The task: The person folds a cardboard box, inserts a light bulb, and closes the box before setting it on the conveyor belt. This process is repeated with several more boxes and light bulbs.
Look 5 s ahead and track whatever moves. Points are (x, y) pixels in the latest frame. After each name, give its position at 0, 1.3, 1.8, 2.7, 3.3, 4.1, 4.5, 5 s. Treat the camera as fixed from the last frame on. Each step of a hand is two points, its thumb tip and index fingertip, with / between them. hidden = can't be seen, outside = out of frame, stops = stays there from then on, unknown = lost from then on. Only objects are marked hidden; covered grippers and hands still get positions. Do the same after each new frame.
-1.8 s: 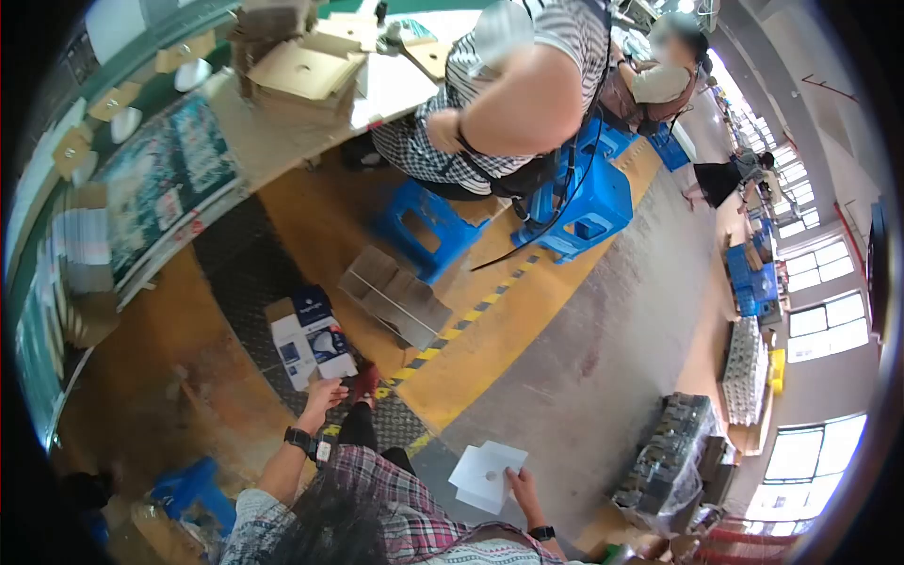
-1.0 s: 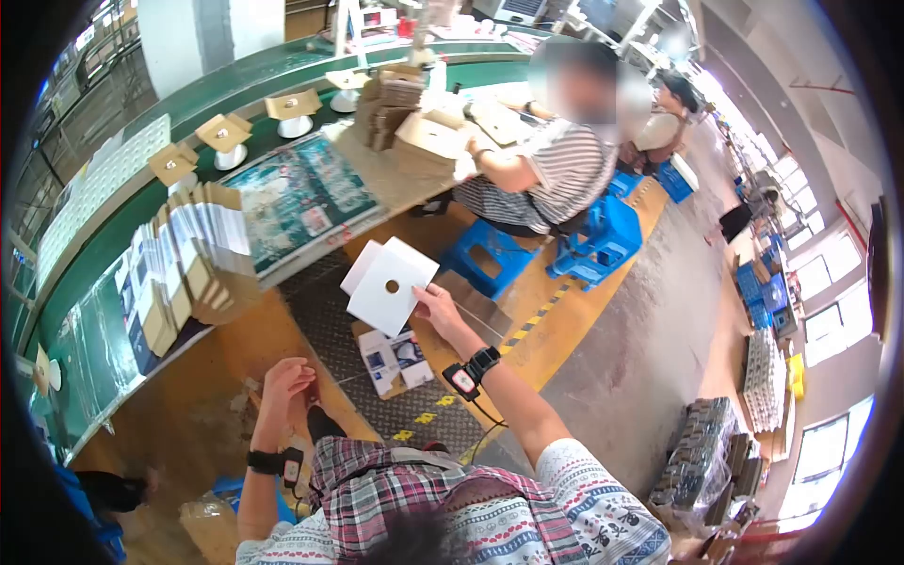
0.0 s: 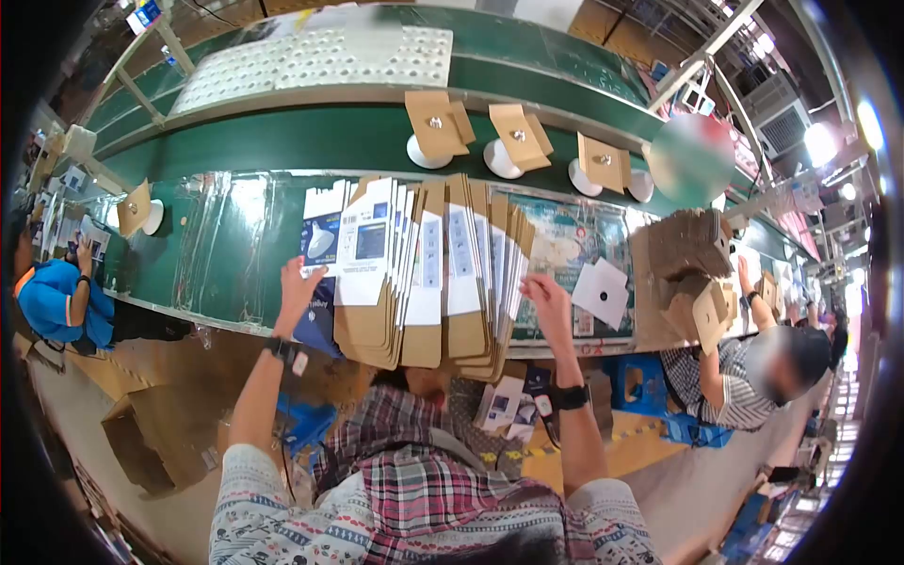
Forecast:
blue and white bulb box: (343, 268) (266, 237) (195, 213) (212, 264) (204, 244) stops
white bulb with cardboard collar: (435, 133) (435, 133) (435, 133) (435, 133) (383, 155) (262, 214) (268, 222) hidden
left hand: (321, 270)/(299, 258) (280, 190)/(282, 190) (192, 171)/(206, 166) (198, 239)/(212, 222) (196, 217)/(209, 206) (185, 204)/(208, 199) (188, 203)/(209, 200) (192, 211)/(209, 201)
right hand: (531, 285)/(525, 281) (238, 218)/(252, 209) (228, 187)/(236, 171) (253, 269)/(247, 260) (344, 125)/(347, 117) (239, 178)/(240, 182) (245, 188)/(244, 189) (237, 209)/(236, 210)

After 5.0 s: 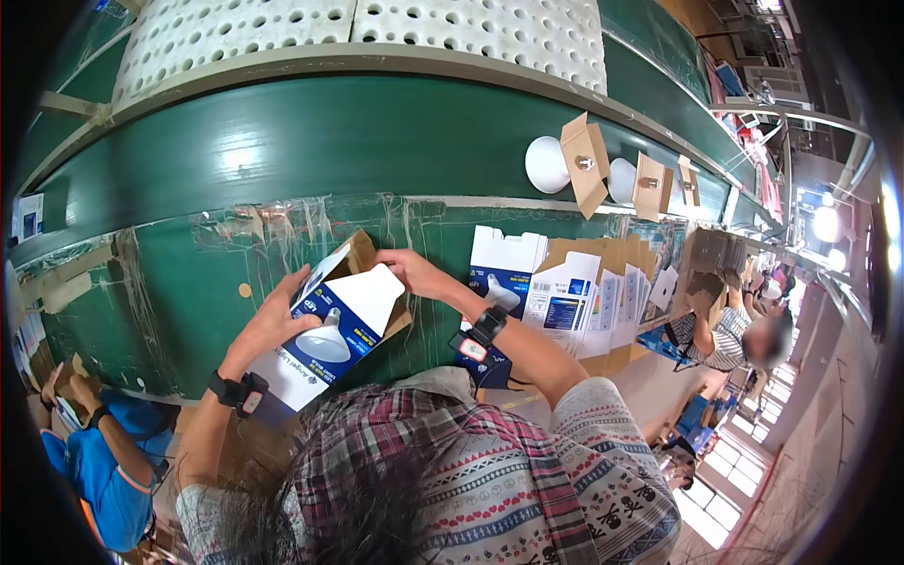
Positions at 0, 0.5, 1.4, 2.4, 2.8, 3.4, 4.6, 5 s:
blue and white bulb box: (328, 336) (319, 335) (318, 310) (308, 319) (312, 327) (309, 353) (310, 347) (310, 324)
left hand: (325, 326)/(304, 267) (321, 315)/(306, 252) (294, 235)/(280, 198) (284, 251)/(299, 260) (286, 256)/(299, 272) (299, 281)/(301, 275) (284, 401)/(284, 397) (211, 343)/(285, 346)
right hand: (377, 278)/(370, 276) (347, 303)/(337, 292) (363, 232)/(351, 234) (337, 239)/(327, 224) (328, 262)/(320, 248) (315, 307)/(320, 274) (326, 277)/(339, 270) (339, 251)/(349, 249)

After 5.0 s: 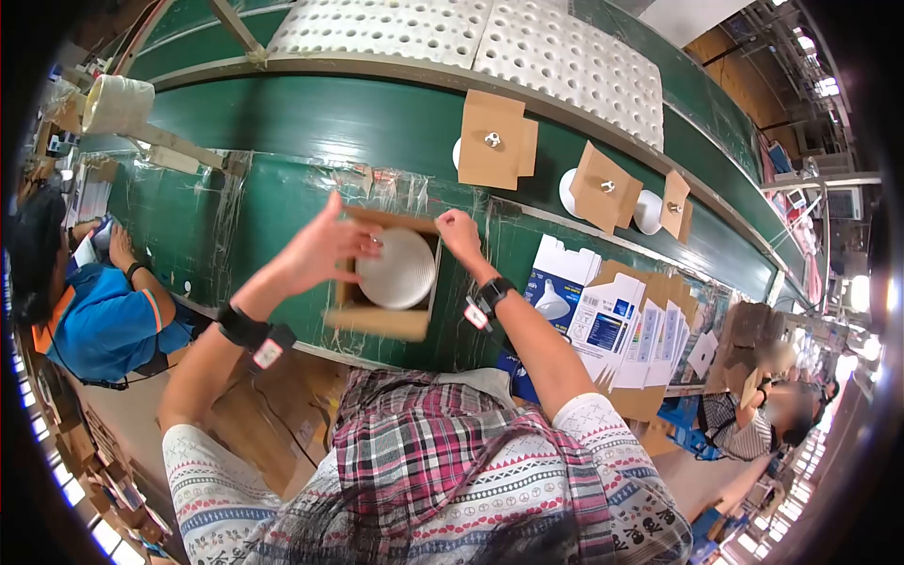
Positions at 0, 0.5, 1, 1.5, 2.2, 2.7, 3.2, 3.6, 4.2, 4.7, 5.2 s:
blue and white bulb box: (387, 271) (402, 303) (354, 272) (260, 101) (233, 83) stops
blue and white bulb box: (576, 314) (576, 314) (576, 314) (576, 314) (575, 334) (606, 307) (403, 317) (342, 299) (359, 314) stops
white bulb with cardboard collar: (395, 268) (414, 311) (367, 263) (272, 101) hidden hidden hidden hidden hidden hidden hidden
white bulb with cardboard collar: (596, 189) (596, 189) (596, 189) (596, 189) (596, 189) (596, 189) (596, 189) (596, 189) (596, 189) (458, 130) (469, 194)
left hand: (336, 191)/(380, 239) (410, 324)/(412, 303) (308, 250)/(307, 232) (215, 104)/(217, 96) (212, 166)/(219, 153) (569, 355)/(604, 317) (392, 288)/(403, 266) (343, 289)/(348, 249) (372, 288)/(362, 244) (368, 282)/(364, 242) (367, 277)/(366, 244)
right hand: (433, 220)/(439, 225) (451, 307)/(472, 274) (446, 280)/(459, 241) (598, 309)/(628, 303) (626, 321)/(630, 320) (622, 334)/(620, 319) (495, 323)/(509, 303) (418, 298)/(415, 287) (492, 210)/(474, 203) (465, 148)/(456, 138) (475, 196)/(494, 199)

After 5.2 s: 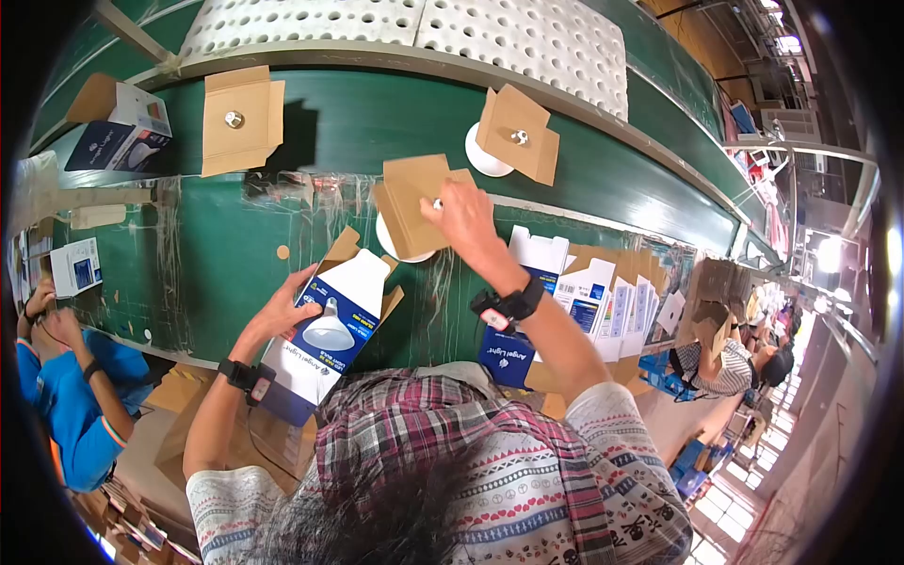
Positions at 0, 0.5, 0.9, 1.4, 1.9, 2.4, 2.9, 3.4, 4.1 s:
blue and white bulb box: (326, 333) (325, 336) (329, 335) (329, 334) (333, 335) (331, 335) (328, 310) (330, 290) (333, 301)
white bulb with cardboard collar: (421, 212) (447, 235) (428, 240) (383, 257) (367, 261) hidden hidden hidden hidden
left hand: (322, 311)/(313, 266) (325, 307)/(315, 264) (329, 312)/(321, 268) (328, 303)/(323, 269) (327, 297)/(325, 270) (326, 298)/(324, 268) (339, 239)/(342, 220) (316, 212)/(322, 203) (334, 232)/(334, 244)
right hand: (426, 202)/(449, 202) (454, 246)/(448, 234) (451, 216)/(452, 221) (383, 248)/(387, 254) (369, 261)/(373, 265) (351, 295)/(343, 300) (345, 270)/(334, 272) (406, 229)/(386, 222) (376, 242)/(365, 244)

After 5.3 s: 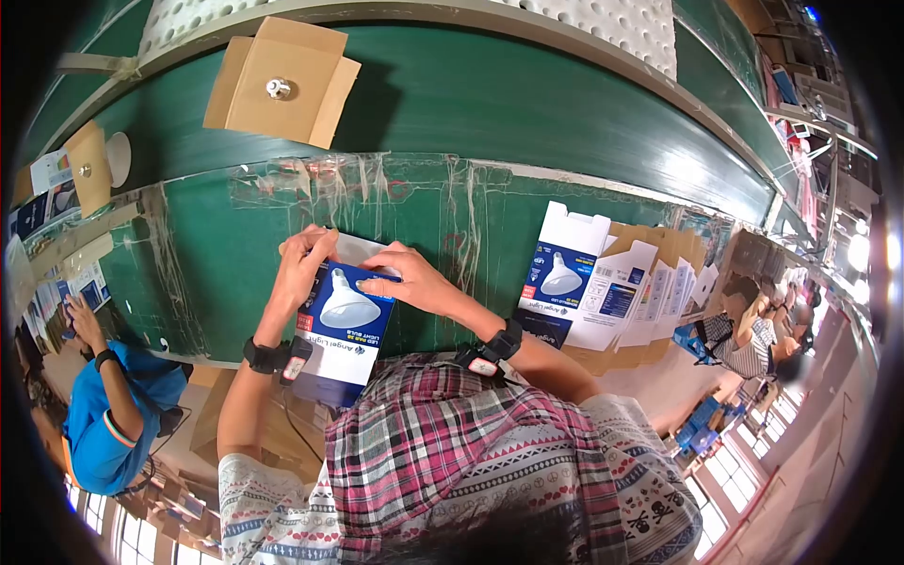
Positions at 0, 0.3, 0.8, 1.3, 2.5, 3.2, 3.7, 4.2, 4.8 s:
blue and white bulb box: (342, 319) (342, 319) (327, 274) (401, 204) (426, 141) (317, 15) stops
white bulb with cardboard collar: hidden hidden hidden (442, 319) (467, 181) (520, 85) stops
white bulb with cardboard collar: (282, 88) (282, 88) (282, 88) (282, 88) (205, 225) (244, 262) stops
left hand: (332, 235)/(331, 261) (317, 244)/(321, 227) (293, 368)/(280, 320) (352, 240)/(369, 230) (192, 243)/(183, 227) (352, 309)/(353, 289) (543, 330)/(539, 299) (552, 334)/(540, 301) (600, 284)/(578, 261)
right hand: (365, 294)/(365, 271) (367, 288)/(368, 256) (385, 228)/(391, 237) (556, 271)/(550, 257) (526, 243)/(505, 231) (647, 282)/(651, 267) (626, 290)/(638, 282) (623, 278)/(639, 273) (537, 370)/(545, 335)

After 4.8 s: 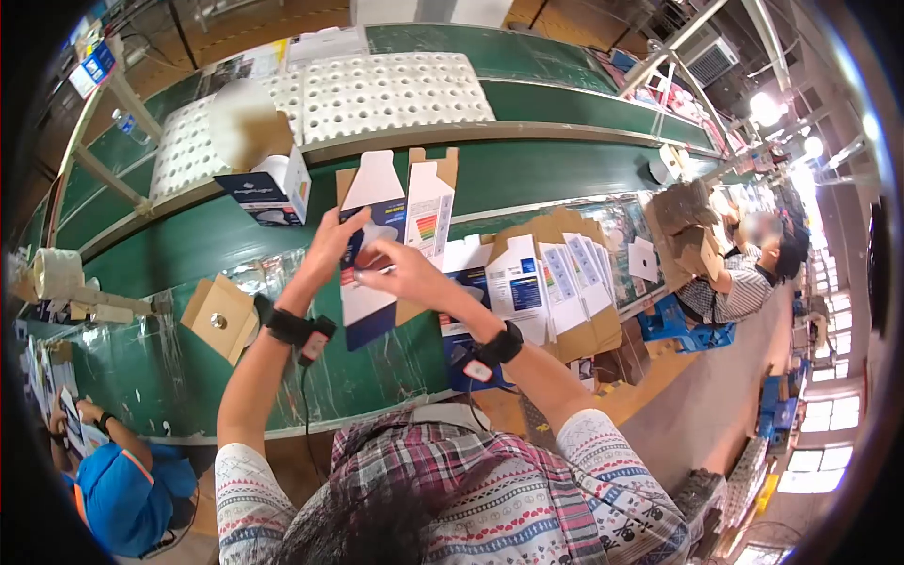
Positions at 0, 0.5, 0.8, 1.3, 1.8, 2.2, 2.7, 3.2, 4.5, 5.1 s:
blue and white bulb box: (393, 243) (298, 377) (303, 398) (310, 404) (327, 409) (325, 409) (321, 409) (317, 412) stops
white bulb with cardboard collar: (223, 319) (223, 319) (223, 319) (223, 319) (223, 319) (223, 319) (222, 321) (340, 256) (330, 347) hidden
left hand: (365, 208)/(367, 215) (300, 333)/(291, 322) (308, 376)/(300, 367) (343, 386)/(324, 365) (330, 386)/(303, 361) (330, 386)/(306, 362) (322, 387)/(304, 360) (312, 388)/(296, 361) (302, 381)/(296, 362) (302, 376)/(298, 363)
right hand: (365, 282)/(364, 261) (362, 348)/(364, 336) (349, 362)/(341, 361) (366, 391)/(353, 387) (380, 368)/(369, 370) (237, 321)/(232, 308) (213, 332)/(209, 324) (358, 240)/(356, 235) (334, 347)/(331, 345) (340, 371)/(333, 370)

